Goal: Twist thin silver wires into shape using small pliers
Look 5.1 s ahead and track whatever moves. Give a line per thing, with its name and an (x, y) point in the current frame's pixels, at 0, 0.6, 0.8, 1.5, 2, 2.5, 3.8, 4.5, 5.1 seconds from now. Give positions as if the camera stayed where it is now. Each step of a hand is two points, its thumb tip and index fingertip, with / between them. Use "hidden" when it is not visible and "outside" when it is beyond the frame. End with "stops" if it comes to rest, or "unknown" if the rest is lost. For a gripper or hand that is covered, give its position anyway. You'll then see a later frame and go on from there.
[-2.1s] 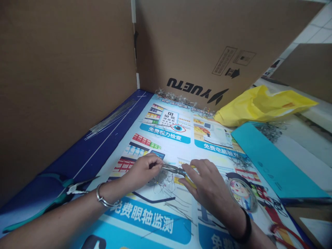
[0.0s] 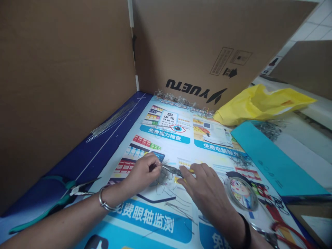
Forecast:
left hand: (159, 166)/(158, 172) (159, 167)/(158, 173) (160, 167)/(158, 173) (161, 165)/(164, 171) (162, 167)/(164, 173) (162, 170)/(159, 178) (164, 169)/(165, 172) stops

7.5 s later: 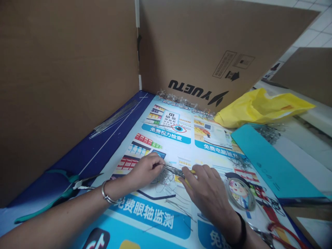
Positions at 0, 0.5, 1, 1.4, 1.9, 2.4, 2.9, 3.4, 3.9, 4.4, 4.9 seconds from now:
yellow-handled pliers: (181, 173) (180, 173) (181, 173) (181, 173) (180, 173) (180, 174) (180, 175) (181, 173) (181, 173) (180, 174) (188, 166)
right hand: (183, 177)/(184, 171) (184, 177)/(184, 170) (183, 177)/(184, 170) (182, 177)/(183, 171) (183, 176)/(184, 171) (181, 177)/(183, 172) (180, 178)/(184, 176) (181, 176)/(184, 174) (181, 176)/(184, 172) (182, 177)/(183, 172) (185, 171)/(187, 164)

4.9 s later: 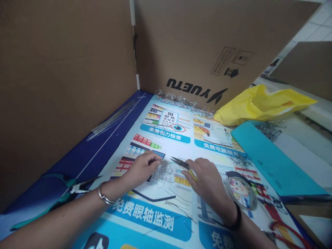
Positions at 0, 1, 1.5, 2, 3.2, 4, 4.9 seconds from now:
twisted silver wire piece: (164, 171) (169, 177) (171, 177) (171, 179) (172, 178) (170, 180) (169, 180)
left hand: (159, 161)/(161, 166) (166, 170)/(167, 174) (166, 172)/(167, 173) (171, 172)/(174, 172) (169, 169)/(170, 172) (167, 168)/(166, 175) (167, 168)/(166, 174)
right hand: (184, 171)/(186, 164) (176, 173)/(175, 175) (178, 174)/(175, 176) (178, 176)/(173, 178) (178, 174)/(176, 175) (177, 175)/(171, 176) (176, 174)/(172, 174)

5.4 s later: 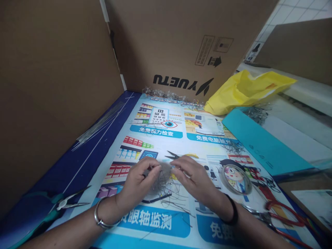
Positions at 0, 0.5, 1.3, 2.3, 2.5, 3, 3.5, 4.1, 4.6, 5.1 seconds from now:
yellow-handled pliers: (179, 158) (183, 160) (180, 171) (180, 174) stops
twisted silver wire piece: (163, 174) (161, 177) (161, 178) (161, 182) stops
right hand: (173, 171)/(170, 166) (190, 169)/(185, 161) (181, 177)/(180, 170) (181, 179)/(181, 173) (181, 179)/(181, 175) (181, 180)/(182, 177) (181, 180)/(183, 177) (181, 180)/(182, 177) (183, 180)/(182, 175) (182, 181)/(183, 178)

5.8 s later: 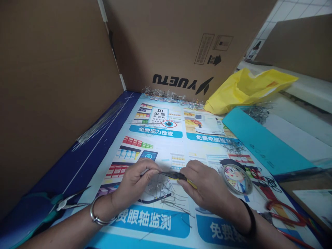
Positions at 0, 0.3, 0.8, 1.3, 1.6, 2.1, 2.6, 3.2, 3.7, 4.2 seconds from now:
left hand: (156, 170)/(161, 172) (155, 169)/(160, 170) (156, 171)/(160, 171) (156, 172)/(161, 172) (156, 171)/(161, 170) (156, 170)/(160, 171) (157, 170)/(160, 171) (154, 165)/(157, 168) (151, 166)/(154, 170) (152, 167)/(155, 170)
right hand: (180, 180)/(183, 180) (182, 178)/(182, 175) (179, 179)/(182, 178) (178, 179)/(182, 179) (178, 179)/(181, 178) (178, 180)/(181, 178) (178, 180)/(181, 179) (182, 176)/(181, 173) stops

